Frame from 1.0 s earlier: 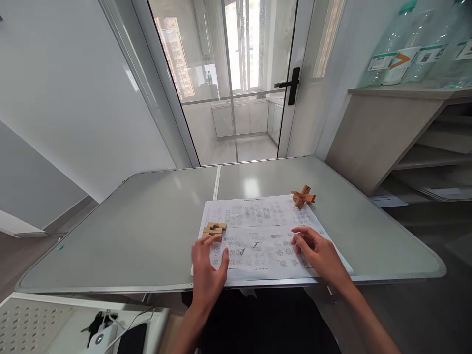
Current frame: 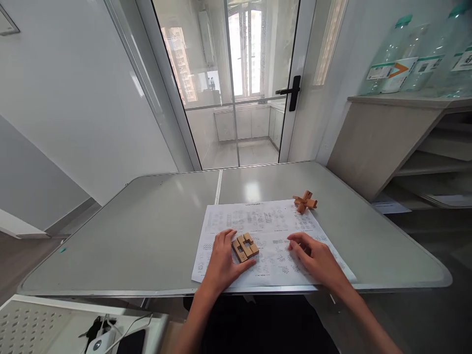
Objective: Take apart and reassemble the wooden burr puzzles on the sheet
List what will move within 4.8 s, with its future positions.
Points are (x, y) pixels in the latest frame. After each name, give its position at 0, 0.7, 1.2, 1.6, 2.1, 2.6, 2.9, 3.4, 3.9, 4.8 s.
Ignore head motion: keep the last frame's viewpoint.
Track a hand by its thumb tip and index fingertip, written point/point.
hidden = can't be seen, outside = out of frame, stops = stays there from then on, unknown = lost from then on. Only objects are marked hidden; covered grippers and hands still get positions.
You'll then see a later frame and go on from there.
light wooden burr puzzle: (245, 247) (243, 247) (244, 248) (242, 244) (250, 246) (252, 247) (249, 245) (253, 243) (255, 242) (263, 244)
left hand: (252, 260)/(241, 233) (245, 262)/(238, 236) (247, 263)/(239, 236) (247, 256)/(234, 236) (264, 249)/(243, 238) (262, 250)/(245, 240) (258, 248)/(247, 241) (254, 249)/(237, 232) (245, 256)/(240, 231) (259, 268)/(266, 229)
right hand: (292, 242)/(288, 242) (256, 255)/(244, 235) (250, 260)/(251, 232) (251, 255)/(253, 231) (255, 256)/(255, 236) (257, 259)/(253, 239) (254, 258)/(252, 243) (257, 252)/(266, 232) (259, 250)/(266, 233) (282, 236)/(276, 231)

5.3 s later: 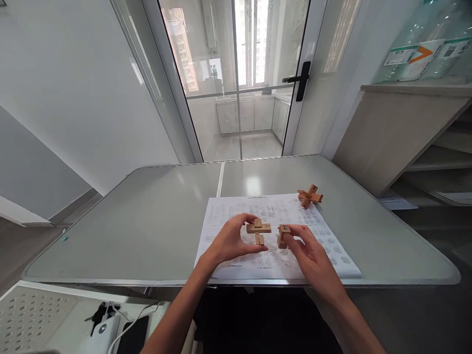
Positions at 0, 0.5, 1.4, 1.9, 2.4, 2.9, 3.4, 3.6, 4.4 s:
light wooden burr puzzle: (264, 233) (265, 237) (266, 244) (263, 243) (266, 250) (265, 252) (310, 212) stops
left hand: (268, 251)/(261, 225) (272, 256)/(265, 231) (275, 268)/(266, 240) (277, 270)/(262, 238) (278, 279)/(267, 245) (274, 266)/(271, 238) (224, 245)/(222, 230) (211, 240)/(210, 231) (205, 241)/(202, 228)
right hand: (288, 234)/(279, 230) (279, 246)/(273, 238) (275, 247)/(268, 240) (273, 243)/(273, 228) (275, 252)/(278, 257) (272, 245)/(285, 271) (311, 215)/(315, 223) (307, 216)/(309, 224) (284, 239)/(285, 246)

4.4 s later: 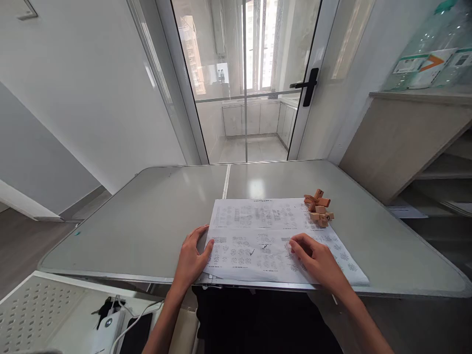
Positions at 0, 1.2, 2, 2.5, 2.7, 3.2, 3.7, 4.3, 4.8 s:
left hand: (212, 240)/(209, 228) (210, 240)/(209, 228) (209, 239)/(208, 229) (207, 241)/(207, 228) (207, 240)/(207, 229) (207, 241)/(208, 229) (206, 241)/(208, 229) (204, 239)/(206, 229) (203, 236)/(204, 230)

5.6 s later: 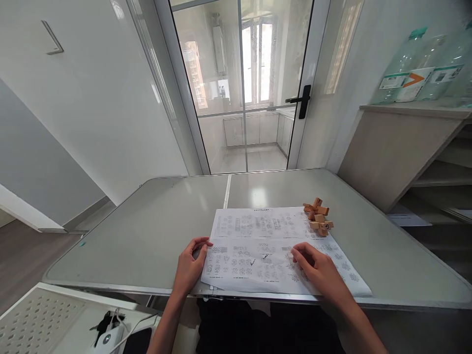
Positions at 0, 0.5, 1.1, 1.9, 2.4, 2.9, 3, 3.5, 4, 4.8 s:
reddish-brown wooden burr puzzle: (316, 209) (316, 209) (316, 209) (308, 205) (255, 252) (251, 265) (251, 265) (253, 265) (252, 266) (252, 261)
notched reddish-brown wooden slat: hidden hidden hidden hidden (250, 252) (250, 263) (250, 263) (252, 263) (252, 263) (254, 275)
left hand: (207, 245)/(209, 241) (208, 245)/(209, 242) (208, 247)/(210, 244) (208, 248)/(211, 245) (253, 278)/(242, 236) (262, 290)/(253, 249) (262, 289)/(254, 249) (265, 289)/(256, 252) (265, 291)/(256, 252) (263, 283)/(255, 247)
right hand: (292, 251)/(293, 259) (291, 250)/(292, 258) (323, 225)/(331, 226) (316, 202)/(318, 208) (267, 249)/(265, 252) (264, 262)/(262, 265) (264, 263)/(261, 265) (267, 264)/(265, 267) (267, 264)/(265, 268) (267, 275)/(268, 281)

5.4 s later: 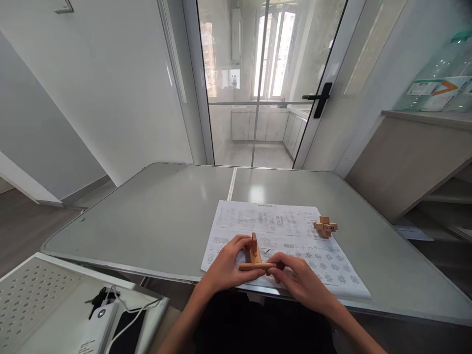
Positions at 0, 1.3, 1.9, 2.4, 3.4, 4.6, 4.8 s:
reddish-brown wooden burr puzzle: (254, 252) (241, 239) (243, 252) (247, 254) (252, 258) (271, 244) (272, 245)
notched reddish-brown wooden slat: (256, 266) (268, 239) (280, 231) stops
left hand: (264, 274)/(260, 245) (243, 237)/(244, 241) (239, 233)/(242, 250) (242, 232)/(247, 245) (245, 245)/(254, 256) (271, 248)/(267, 257) (270, 247)/(265, 255)
right hand: (270, 268)/(269, 275) (278, 241)/(279, 243) (258, 261)/(246, 246) (257, 262)/(250, 252) (268, 265)/(262, 273) (284, 227)/(280, 230) (279, 229)/(276, 231)

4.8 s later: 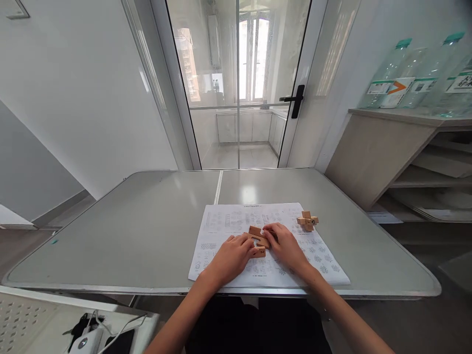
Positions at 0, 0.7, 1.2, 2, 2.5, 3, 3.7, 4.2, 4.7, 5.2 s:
light wooden burr puzzle: (307, 221) (307, 221) (307, 221) (307, 221) (307, 221) (294, 219) (267, 250) (266, 253) (262, 251) (256, 243)
reddish-brown wooden burr puzzle: (257, 248) (257, 243) (252, 233) (223, 214) (215, 211) (211, 214) stops
notched reddish-brown wooden slat: (257, 231) (264, 233) (266, 229) hidden hidden (214, 207) stops
left hand: (257, 249)/(253, 259) (254, 246)/(250, 223) (269, 233)/(265, 227) (232, 214)/(230, 211) (225, 214)/(224, 210) (240, 248)/(243, 244) (277, 271)/(271, 242) (274, 272)/(273, 254) (258, 244)/(271, 260) (265, 250)/(266, 245)
right hand: (266, 230)/(263, 232) (278, 243)/(272, 236) (285, 246)/(281, 245) (284, 247)/(279, 249) (298, 236)/(297, 229) (297, 221)/(298, 222) (280, 257)/(275, 252) (278, 261)/(272, 256) (275, 259)/(262, 253) (269, 252)/(268, 244)

